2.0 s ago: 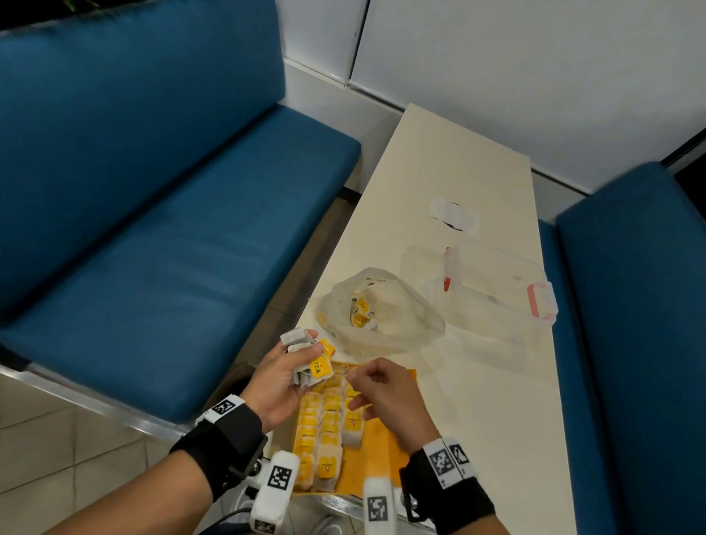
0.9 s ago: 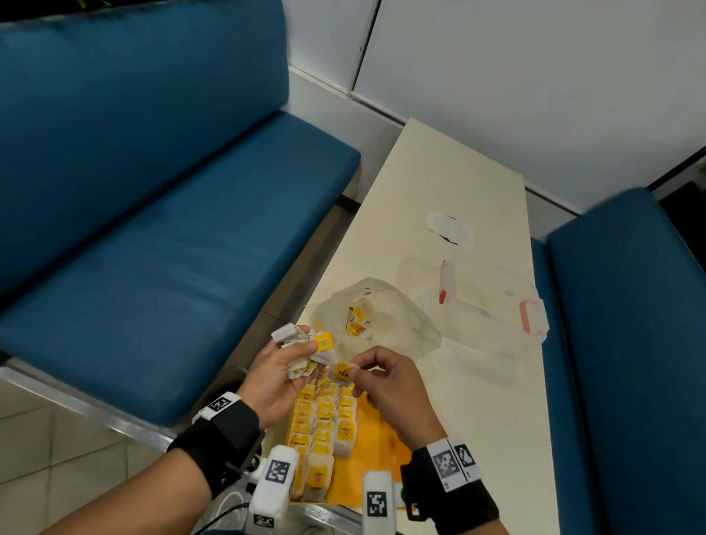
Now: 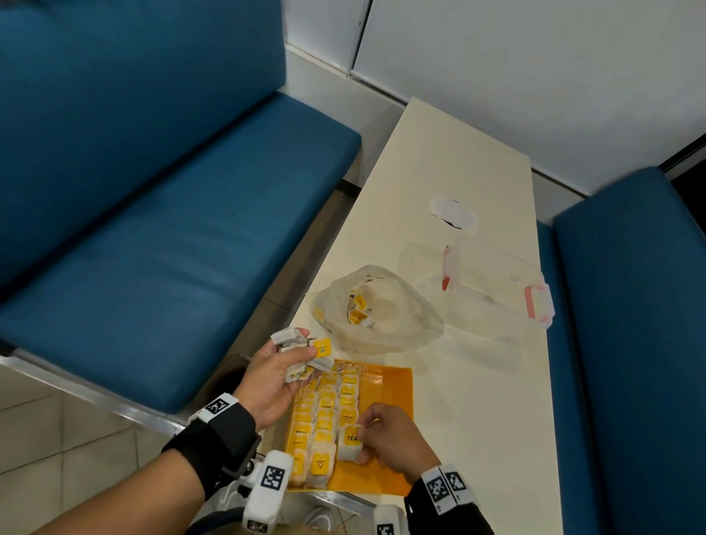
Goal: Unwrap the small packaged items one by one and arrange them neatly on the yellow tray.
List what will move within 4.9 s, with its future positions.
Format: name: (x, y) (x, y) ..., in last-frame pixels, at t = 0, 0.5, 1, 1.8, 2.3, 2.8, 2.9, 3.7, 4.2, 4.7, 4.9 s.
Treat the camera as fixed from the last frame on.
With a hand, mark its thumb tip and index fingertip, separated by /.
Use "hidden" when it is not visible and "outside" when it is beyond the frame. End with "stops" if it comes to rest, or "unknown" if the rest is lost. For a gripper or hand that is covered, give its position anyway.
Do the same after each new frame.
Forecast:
bunch of white tea bags with yellow tags: (298, 354) (300, 359) (303, 361) (313, 363) (314, 363) (305, 362) (305, 365) (305, 368) (305, 372) (309, 374) (312, 372)
tea bag with yellow tag: (321, 353) (324, 358) (327, 362) (347, 372) (347, 372) (362, 417) (361, 438) (345, 443) stops
left hand: (316, 351)/(311, 333) (318, 355)/(313, 339) (322, 360)/(317, 341) (340, 380)/(337, 359) (340, 389)/(338, 360) (328, 374)/(325, 358) (329, 376)/(325, 359) (329, 376)/(325, 361) (315, 345)/(325, 351) (319, 341)/(338, 352) (317, 339)/(334, 350)
right hand: (361, 432)/(359, 429) (354, 424)/(354, 422) (364, 393)/(366, 392) (350, 372)/(355, 366) (352, 371)/(356, 370) (368, 412)/(372, 410) (365, 433)/(369, 430) (355, 435)/(353, 431) (350, 390)/(348, 382) (311, 392)/(306, 375) (319, 393)/(324, 389)

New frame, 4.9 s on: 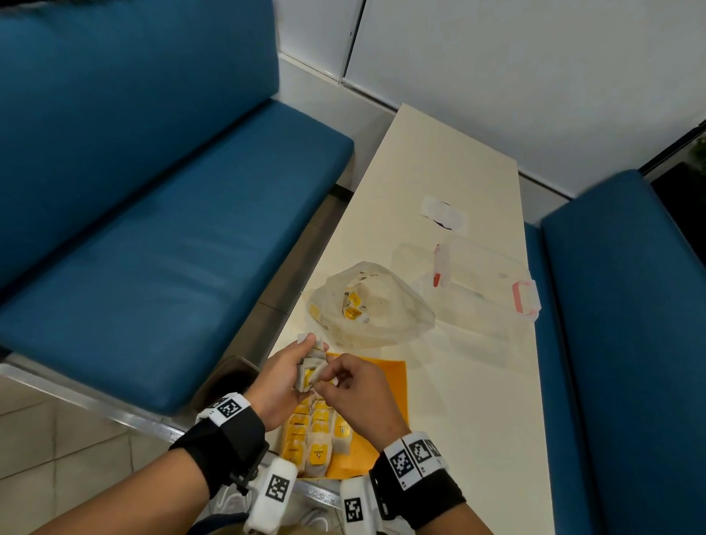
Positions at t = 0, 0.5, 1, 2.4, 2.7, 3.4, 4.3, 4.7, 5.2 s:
bunch of white tea bags with yellow tags: (310, 365) (312, 352) (301, 352) (303, 362) (303, 369) (315, 386) (313, 394) hidden hidden
tea bag with yellow tag: (311, 376) (344, 357) (361, 365) (343, 440) stops
tea bag with yellow tag: hidden hidden hidden hidden hidden (331, 360) (358, 378) (356, 374) (355, 441)
left hand: (314, 333)/(331, 344) (338, 369)/(331, 351) (324, 350)/(323, 343) (325, 359)/(322, 352) (304, 332)/(325, 350) (324, 345)/(347, 351) (339, 372)/(321, 377) (358, 379)/(355, 386) (309, 387)/(311, 353)
right hand: (317, 384)/(322, 379) (348, 358)/(351, 345) (366, 358)/(372, 357) (347, 436)/(348, 430) (343, 432)/(349, 422) (338, 368)/(340, 366) (363, 378)/(362, 376) (354, 377)/(357, 375) (359, 447)/(362, 442)

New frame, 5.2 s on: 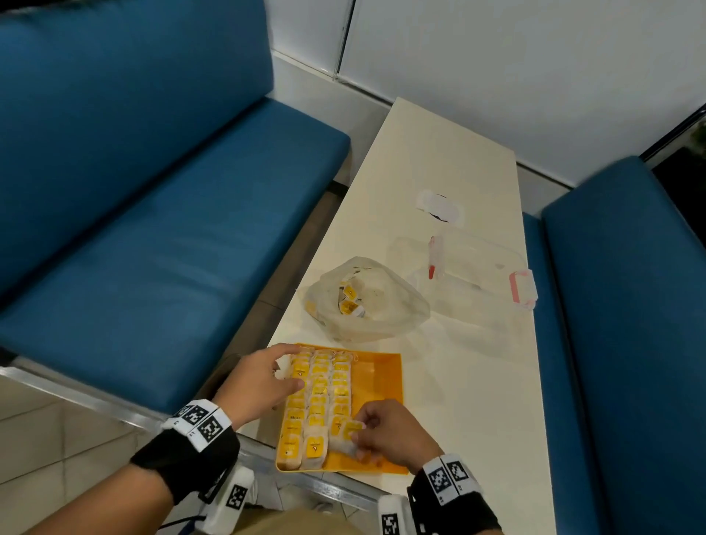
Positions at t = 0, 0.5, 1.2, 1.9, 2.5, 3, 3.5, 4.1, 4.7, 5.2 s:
bunch of white tea bags with yellow tags: hidden hidden (290, 387) (321, 400) hidden hidden hidden (301, 402) (315, 410) hidden
tea bag with yellow tag: (350, 434) (340, 444) (340, 438) (340, 438) (340, 438) hidden hidden hidden hidden hidden
tea bag with yellow tag: hidden hidden hidden (344, 380) (344, 384) (345, 446) (339, 450) (338, 449) (343, 454) (343, 454)
tea bag with yellow tag: hidden hidden hidden hidden hidden hidden hidden hidden (325, 396) (338, 381)
left hand: (303, 381)/(305, 347) (300, 386)/(301, 341) (308, 347)/(313, 366) (342, 363)/(350, 367) (339, 389)/(340, 382) (320, 389)/(320, 381) (319, 390)/(318, 384) (317, 363)/(319, 376) (325, 347)/(350, 368) (331, 386)/(324, 381)
right hand: (354, 439)/(356, 434) (341, 442)/(347, 438) (345, 402)/(347, 389) (340, 379)/(346, 380) (348, 377)/(351, 378) (351, 438)/(353, 434) (345, 441)/(347, 436) (341, 453)/(345, 445) (327, 398)/(324, 387) (347, 388)/(352, 379)

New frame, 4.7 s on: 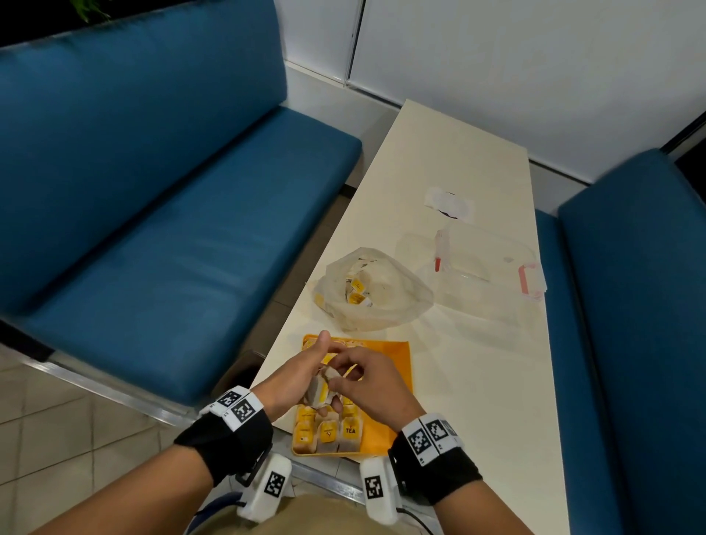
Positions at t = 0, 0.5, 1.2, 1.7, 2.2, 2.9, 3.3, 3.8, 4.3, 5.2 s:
tea bag with yellow tag: (330, 377) (343, 365) (364, 367) (372, 354) (365, 355) stops
tea bag with yellow tag: hidden hidden hidden hidden hidden hidden (292, 357) (315, 361) (323, 360) (337, 357)
left hand: (329, 330)/(355, 352) (336, 370)/(330, 366) (325, 358)/(324, 347) (308, 363)/(306, 328) (307, 368)/(307, 333) (305, 334)/(300, 332) (291, 307)/(311, 330) (310, 311)/(334, 337) (324, 341)/(336, 337) (336, 363)/(340, 349)
right hand: (332, 380)/(329, 369) (352, 371)/(356, 363) (368, 356)/(359, 351) (386, 352)/(378, 352) (377, 352)/(375, 349) (378, 350)/(379, 354) (371, 339)/(366, 338) (310, 376)/(308, 342) (323, 367)/(324, 347) (346, 350)/(345, 351)

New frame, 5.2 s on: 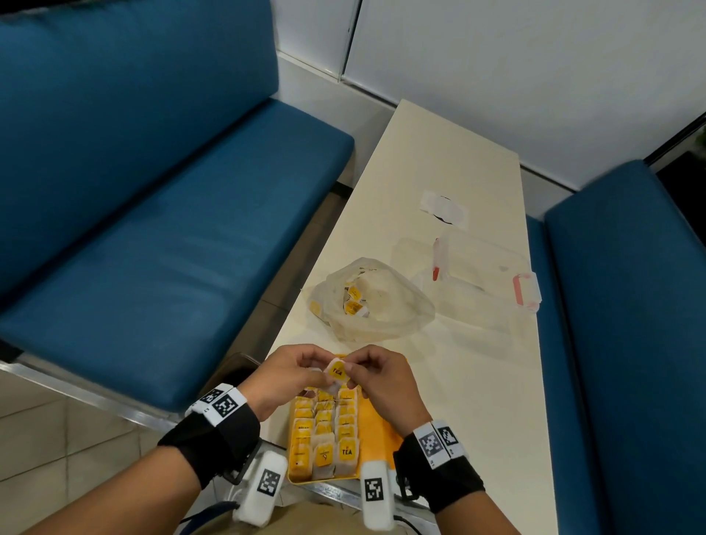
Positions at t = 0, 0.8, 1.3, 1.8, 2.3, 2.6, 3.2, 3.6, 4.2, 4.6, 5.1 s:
tea bag with yellow tag: (338, 372) (375, 379) (368, 398) (366, 373) stops
tea bag with yellow tag: hidden hidden hidden hidden hidden hidden (321, 358) (330, 354) (364, 371) (353, 356) (378, 387)
left hand: (337, 378)/(340, 364) (320, 340)/(322, 336) (307, 361)/(304, 350) (306, 361)/(308, 352) (307, 363)/(309, 353) (308, 331)/(305, 332) (322, 346)/(335, 339) (323, 353)/(336, 337) (327, 349)/(337, 331) (358, 360)/(351, 362) (319, 350)/(311, 333)
right hand: (347, 365)/(346, 366) (384, 380)/(383, 375) (373, 401)/(374, 397) (378, 377)/(367, 367) (369, 371)/(367, 366) (368, 376)/(376, 367) (323, 367)/(315, 356) (332, 354)/(348, 348) (371, 360)/(356, 361) (359, 359)/(359, 352) (391, 384)/(386, 383)

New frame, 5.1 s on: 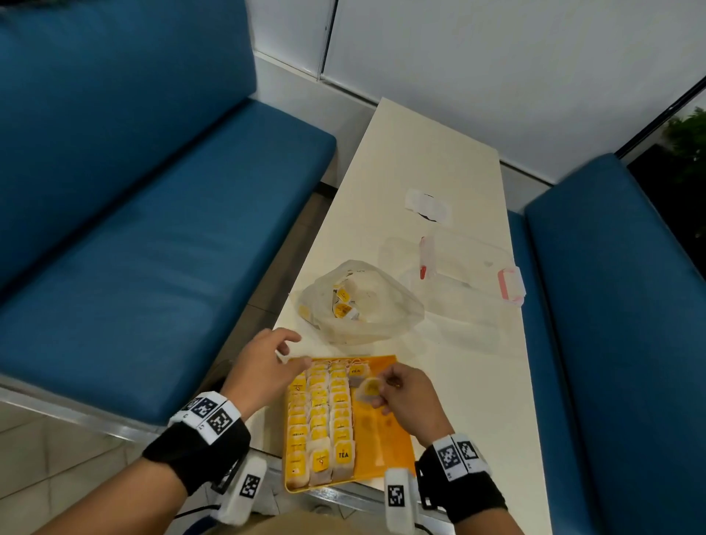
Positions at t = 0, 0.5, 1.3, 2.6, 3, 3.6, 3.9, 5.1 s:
translucent plastic bag: (361, 303) (361, 303) (361, 303) (362, 315) (360, 316) (358, 314) (360, 313) (380, 295)
clump of white tea bags with yellow tags: (344, 303) (344, 303) (344, 303) hidden hidden (353, 328) (358, 320) (360, 299)
left hand: (310, 356)/(301, 339) (296, 370)/(295, 352) (301, 353)/(295, 341) unknown
right hand: (384, 385)/(378, 385) (378, 383)/(369, 383) (379, 376)/(378, 377) (394, 333)/(405, 346) (395, 327)/(404, 338) (393, 325)/(403, 336) (397, 319)/(402, 329) (354, 336)/(366, 295)

